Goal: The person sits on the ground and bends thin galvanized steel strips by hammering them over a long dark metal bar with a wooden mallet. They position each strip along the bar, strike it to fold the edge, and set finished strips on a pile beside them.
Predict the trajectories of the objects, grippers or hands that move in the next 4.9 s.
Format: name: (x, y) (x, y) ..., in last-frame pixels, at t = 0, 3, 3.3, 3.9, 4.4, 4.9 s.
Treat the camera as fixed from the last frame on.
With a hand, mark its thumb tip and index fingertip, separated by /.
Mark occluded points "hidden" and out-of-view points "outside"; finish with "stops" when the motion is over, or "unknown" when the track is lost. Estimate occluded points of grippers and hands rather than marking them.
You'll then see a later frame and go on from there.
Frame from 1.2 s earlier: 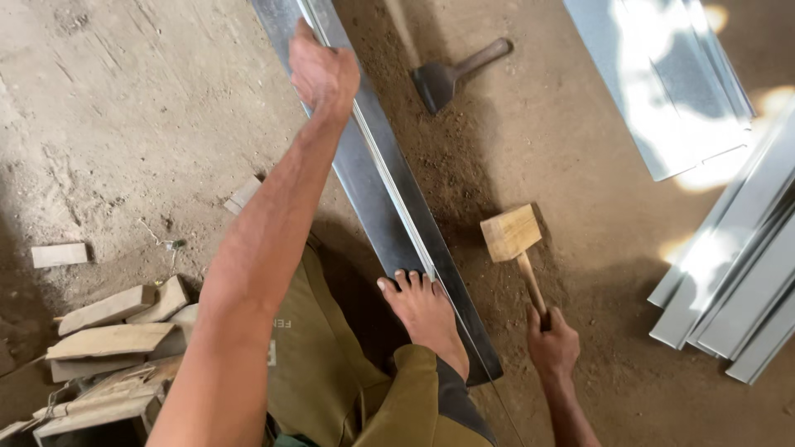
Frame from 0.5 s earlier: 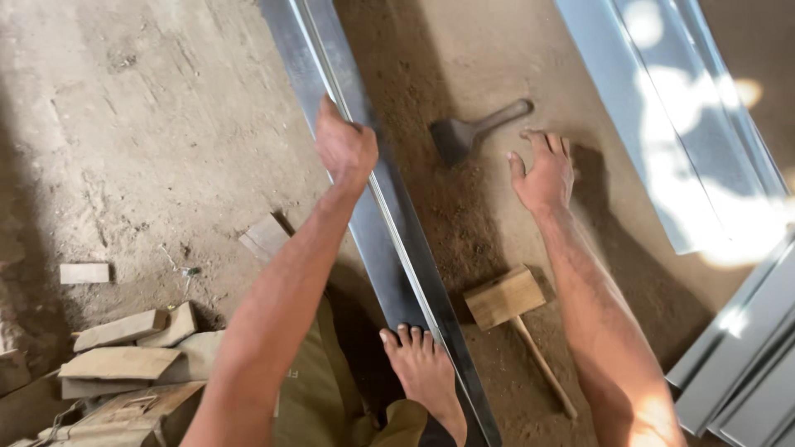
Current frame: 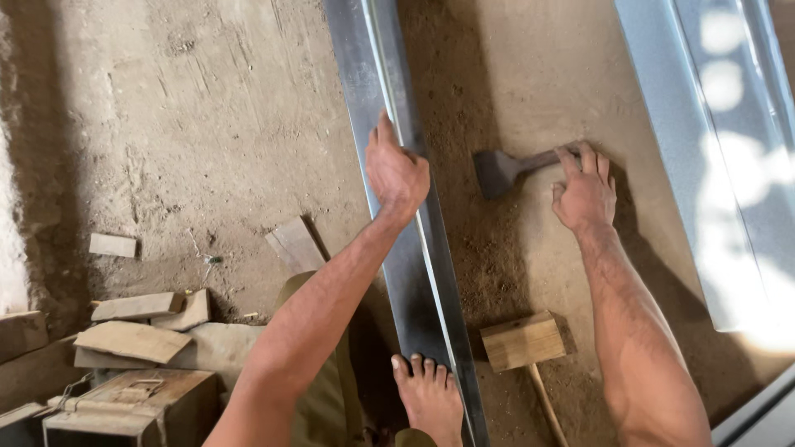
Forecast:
wide metal chisel: (519, 166) (472, 397) (493, 418) (495, 432) (474, 389) (495, 407)
galvanized steel strip: (407, 186) (425, 274) (427, 283) (432, 304) (429, 294) (430, 279)
left hand: (404, 155)/(380, 111) (403, 184)/(390, 165) unknown
right hand: (550, 185)/(554, 144) (491, 408)/(484, 422) (492, 393)/(492, 408) (489, 400)/(492, 407) (462, 377)/(465, 391) (479, 390)/(499, 392)

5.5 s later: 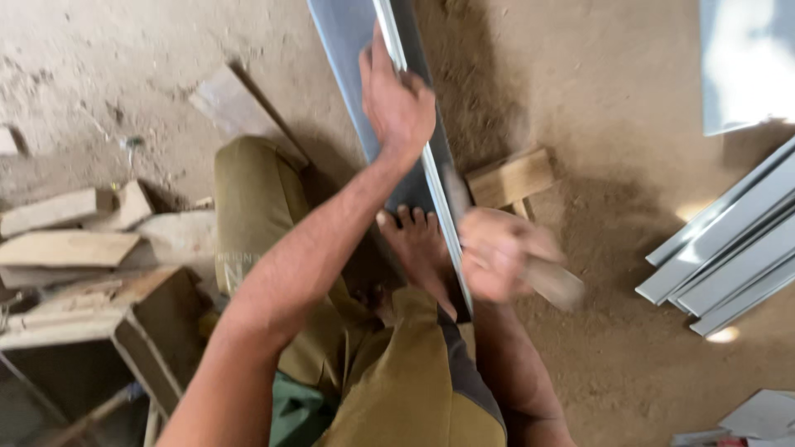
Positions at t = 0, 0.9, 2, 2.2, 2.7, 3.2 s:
wide metal chisel: (512, 248) (513, 190) (443, 1) outside outside outside
galvanized steel strip: (425, 149) (418, 143) (421, 168) (419, 162) (437, 192) (452, 137)
left hand: (403, 83)/(376, 22) (407, 104)/(387, 54) (394, 101)/(374, 55) (397, 97)/(380, 48) (396, 88)/(377, 41) (442, 53)/outside
right hand: (487, 207)/(485, 223) (497, 172)/(489, 190) outside/(450, 8) outside outside (475, 261)/(492, 233)

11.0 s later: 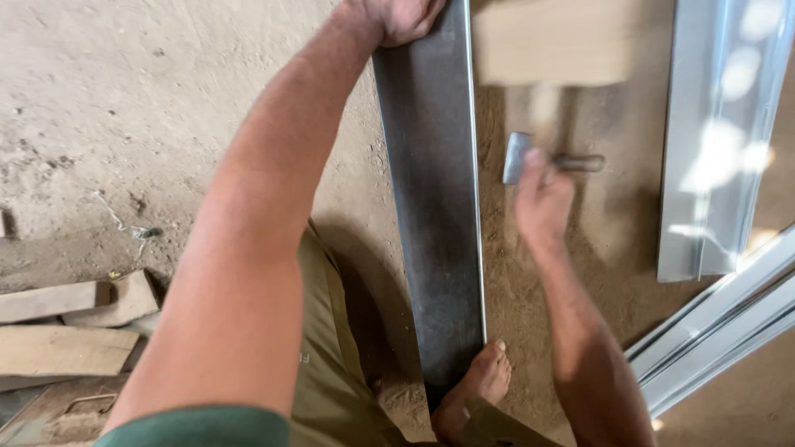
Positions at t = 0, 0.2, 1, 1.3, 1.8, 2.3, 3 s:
wooden mallet: (549, 62) outside outside outside (543, 106) stops
galvanized steel strip: hidden (476, 158) (474, 144) (476, 158) (480, 164) (483, 77) (429, 59)
right hand: (568, 162)/(547, 200) (744, 208)/(656, 218) (534, 56)/(537, 103) (599, 46)/(568, 71) (534, 291)/(538, 287) (501, 253)/(511, 233) (509, 195)/(558, 176)

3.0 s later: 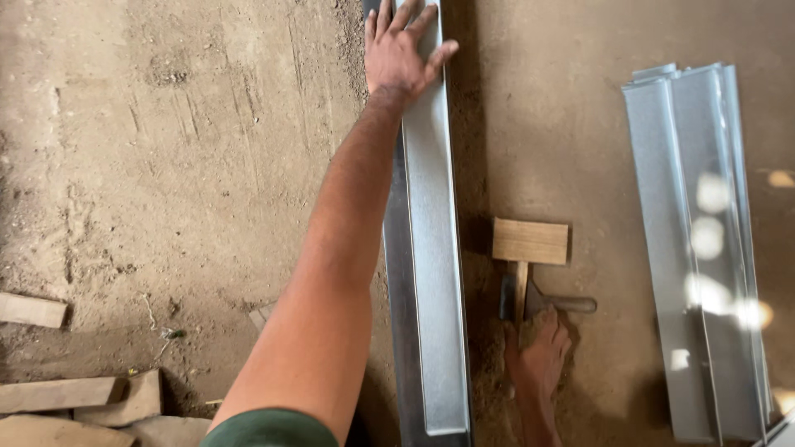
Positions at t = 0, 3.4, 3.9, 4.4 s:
wooden mallet: (528, 255) (514, 350) (509, 407) (539, 428)
galvanized steel strip: (432, 211) hidden (443, 328) (449, 348)
right hand: (506, 329)/(551, 316) (525, 431)/(506, 412) outside outside

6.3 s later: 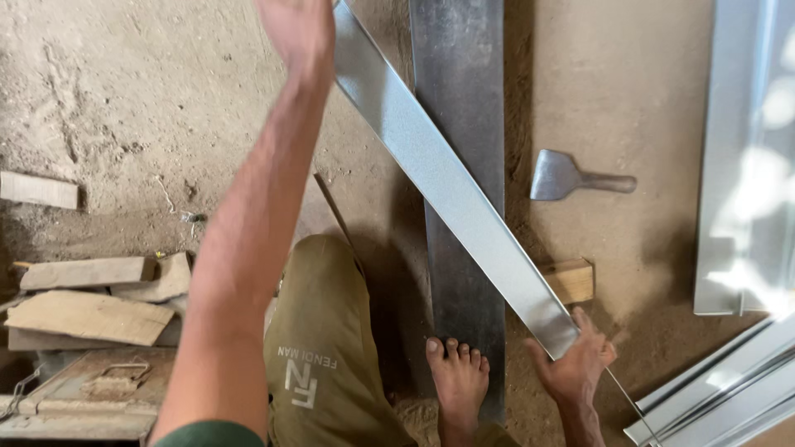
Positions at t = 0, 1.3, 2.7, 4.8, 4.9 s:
galvanized steel strip: (450, 186) (493, 117) (493, 110) outside outside
long thin metal rod: (624, 395) hidden hidden (367, 212) (379, 249)
right hand: (536, 337)/(578, 311) (497, 318)/(498, 307) (497, 285)/(506, 270) (678, 415)/(687, 396) (754, 394)/(770, 380)

